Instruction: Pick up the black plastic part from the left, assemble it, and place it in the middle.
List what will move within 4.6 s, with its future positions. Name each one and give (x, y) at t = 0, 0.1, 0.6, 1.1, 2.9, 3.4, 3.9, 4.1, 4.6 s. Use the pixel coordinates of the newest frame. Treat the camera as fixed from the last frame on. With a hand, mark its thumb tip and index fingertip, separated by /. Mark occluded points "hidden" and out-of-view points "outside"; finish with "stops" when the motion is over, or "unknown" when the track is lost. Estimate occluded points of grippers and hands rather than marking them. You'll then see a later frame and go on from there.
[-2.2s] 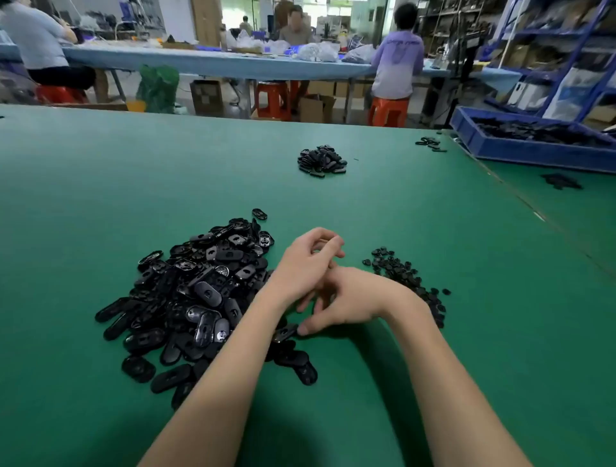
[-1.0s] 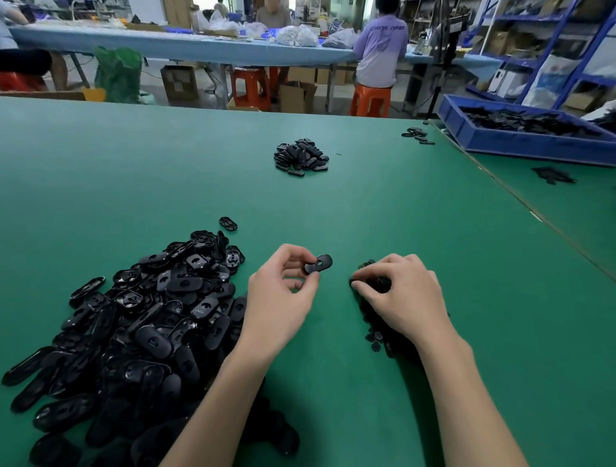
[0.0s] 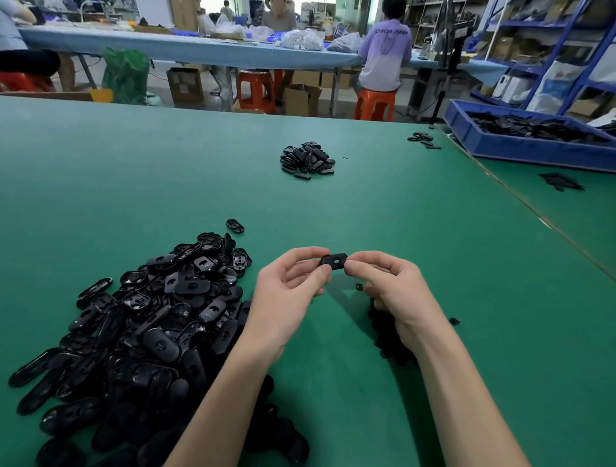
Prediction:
black oval plastic part: (333, 261) (334, 261) (333, 266) (341, 251) (318, 218) stops
black oval plastic part: (241, 259) (241, 259) (241, 259) (241, 259) (241, 259) (238, 249) (278, 225) (301, 237) (306, 237)
left hand: (329, 270)/(329, 254) (329, 270)/(330, 255) (329, 273)/(333, 261) (337, 259)/(339, 251) (321, 255)/(320, 250) unknown
right hand: (344, 264)/(348, 268) (346, 265)/(350, 268) (342, 265)/(345, 268) (341, 253)/(352, 254) (322, 221)/(323, 214) (238, 270)/(234, 253) (280, 232)/(273, 233) (333, 225)/(328, 234) (299, 244)/(292, 238)

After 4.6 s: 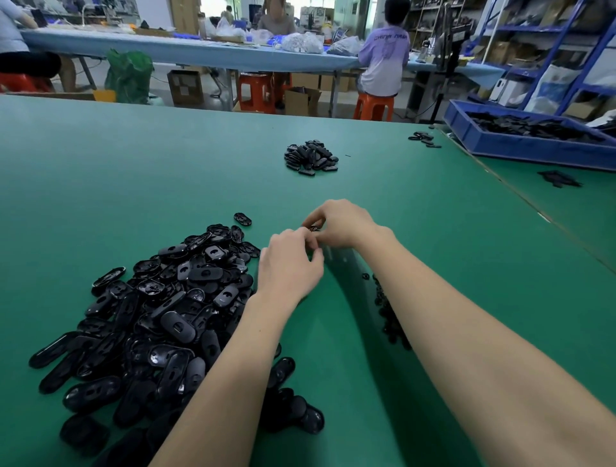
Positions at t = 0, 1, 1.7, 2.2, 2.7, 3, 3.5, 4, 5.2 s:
black oval plastic part: (314, 228) (341, 246) (343, 245) (341, 241) (337, 244) (338, 245) (332, 240) (324, 213) hidden
black oval plastic part: (243, 220) (243, 220) (243, 220) (243, 220) (243, 220) (243, 220) (243, 220) (243, 220) (273, 215)
left hand: (318, 247)/(314, 247) (330, 252)/(337, 242) (337, 251)/(342, 241) (333, 249)/(338, 238) (337, 247)/(335, 241) (338, 248)/(334, 242) (333, 239)/(330, 233) (319, 236)/(321, 238) (319, 243)/(323, 243)
right hand: (307, 236)/(300, 231) (365, 267)/(366, 267) (351, 241)/(350, 244) (343, 238)/(350, 236) (341, 247)/(347, 245) (343, 248)/(348, 248) (337, 246)/(341, 234) (332, 215)/(329, 208) (280, 209)/(280, 208)

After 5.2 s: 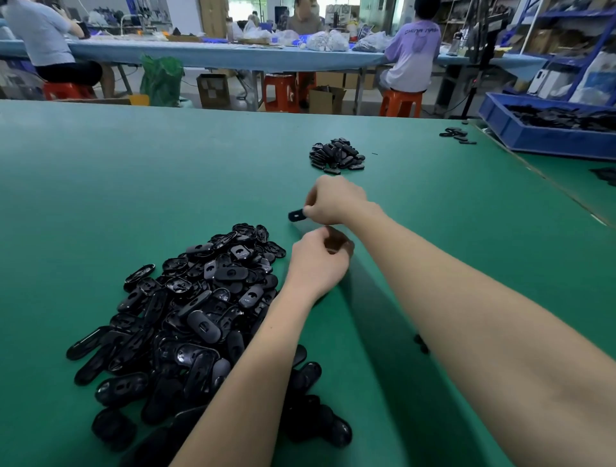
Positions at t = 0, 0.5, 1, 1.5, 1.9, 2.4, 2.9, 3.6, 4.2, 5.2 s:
black oval plastic part: (298, 215) (362, 251) (363, 245) (364, 244) (364, 235) (363, 245) (365, 239) (357, 238) (360, 245) (361, 243)
left hand: (345, 245)/(349, 244) (367, 253)/(366, 244) (360, 256)/(365, 237) (355, 250)/(362, 240) (361, 242)/(356, 232) (356, 239)/(358, 231) (360, 241)/(355, 230) (356, 246)/(357, 234) (359, 248)/(364, 242) (362, 249)/(364, 242)
right hand: (305, 208)/(305, 208) (375, 245)/(374, 255) (399, 276)/(395, 272) (374, 245)/(373, 241) (369, 245)/(368, 243) (372, 239)/(373, 240) (368, 238)/(371, 235) (360, 237)/(371, 243) (364, 247)/(372, 248) (367, 248)/(376, 248)

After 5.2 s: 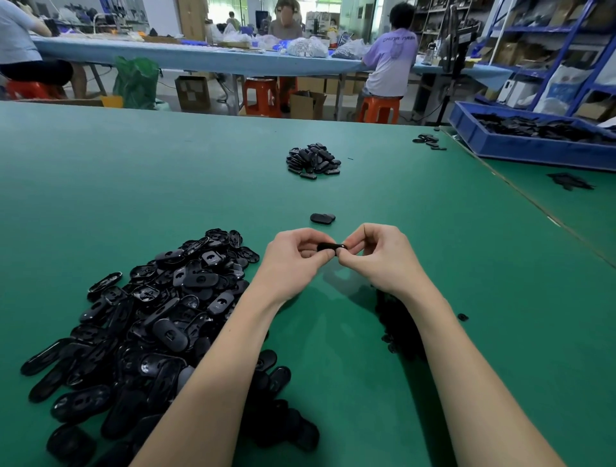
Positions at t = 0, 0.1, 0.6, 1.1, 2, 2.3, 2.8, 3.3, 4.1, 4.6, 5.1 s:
left hand: (333, 253)/(335, 246) (333, 253)/(335, 246) (332, 253)/(336, 246) (333, 253)/(337, 246) (333, 251)/(337, 244) (332, 254)/(337, 246) (330, 242)/(337, 242) (328, 242)/(338, 244) (333, 257)/(334, 249) (333, 241)/(336, 231) (332, 244)/(331, 230)
right hand: (338, 252)/(346, 251) (337, 254)/(345, 253) (338, 252)/(346, 252) (339, 252)/(346, 252) (339, 249)/(348, 250) (339, 253)/(348, 252) (341, 245)/(349, 246) (343, 248)/(345, 250) (340, 253)/(348, 254) (345, 239)/(353, 237) (346, 236)/(345, 231)

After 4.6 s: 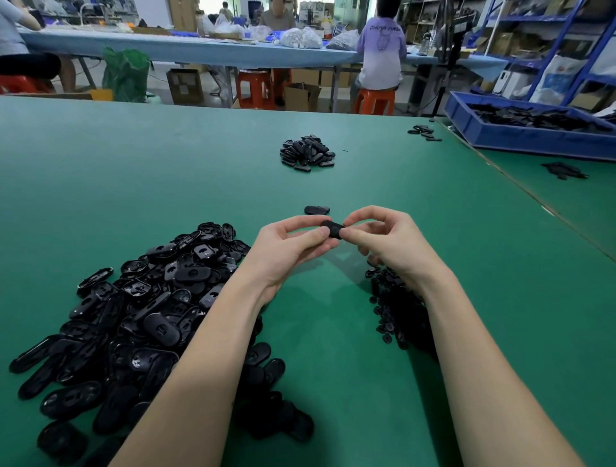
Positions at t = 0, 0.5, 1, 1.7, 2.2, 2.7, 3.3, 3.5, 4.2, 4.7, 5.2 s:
black oval plastic part: (332, 229) (327, 227) (326, 238) (326, 241) (325, 241) (323, 232) (330, 229) (330, 228) (328, 228) (324, 238) (322, 238)
left hand: (327, 233)/(329, 222) (325, 235)/(325, 221) (327, 247)/(325, 237) (324, 252)/(325, 241) (325, 252)/(324, 242) (321, 240)/(321, 226) (324, 237)/(324, 227) (325, 237)/(326, 225) (325, 239)/(326, 227) (322, 249)/(326, 239) (323, 247)/(324, 237)
right hand: (339, 231)/(346, 229) (339, 228)/(338, 223) (336, 245)/(339, 243) (334, 249)/(338, 245) (332, 249)/(339, 246) (333, 236)/(329, 231) (334, 231)/(338, 231) (333, 231)/(337, 232) (330, 231)/(339, 227) (326, 243)/(338, 242) (330, 242)/(336, 241)

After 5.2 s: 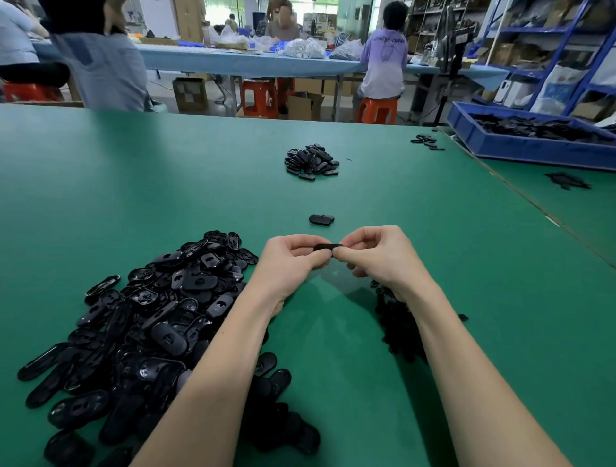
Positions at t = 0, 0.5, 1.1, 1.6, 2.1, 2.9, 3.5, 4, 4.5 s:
black oval plastic part: (327, 247) (321, 244) (324, 224) stops
small black plastic insert: hidden hidden hidden hidden hidden hidden (352, 253) (343, 244) hidden
left hand: (328, 256)/(329, 246) (323, 248)/(321, 240) (326, 256)/(325, 251) (269, 256)/(261, 234) (273, 240)/(283, 231) (322, 257)/(329, 241) (328, 254)/(331, 243) (332, 249)/(330, 238) (333, 250)/(332, 238)
right hand: (335, 251)/(341, 251) (330, 255)/(332, 241) (332, 227)/(333, 216) (325, 257)/(324, 261) (316, 254)/(315, 254) (372, 286)/(370, 279) (355, 250)/(351, 249) (345, 247)/(340, 242) (348, 237)/(350, 237)

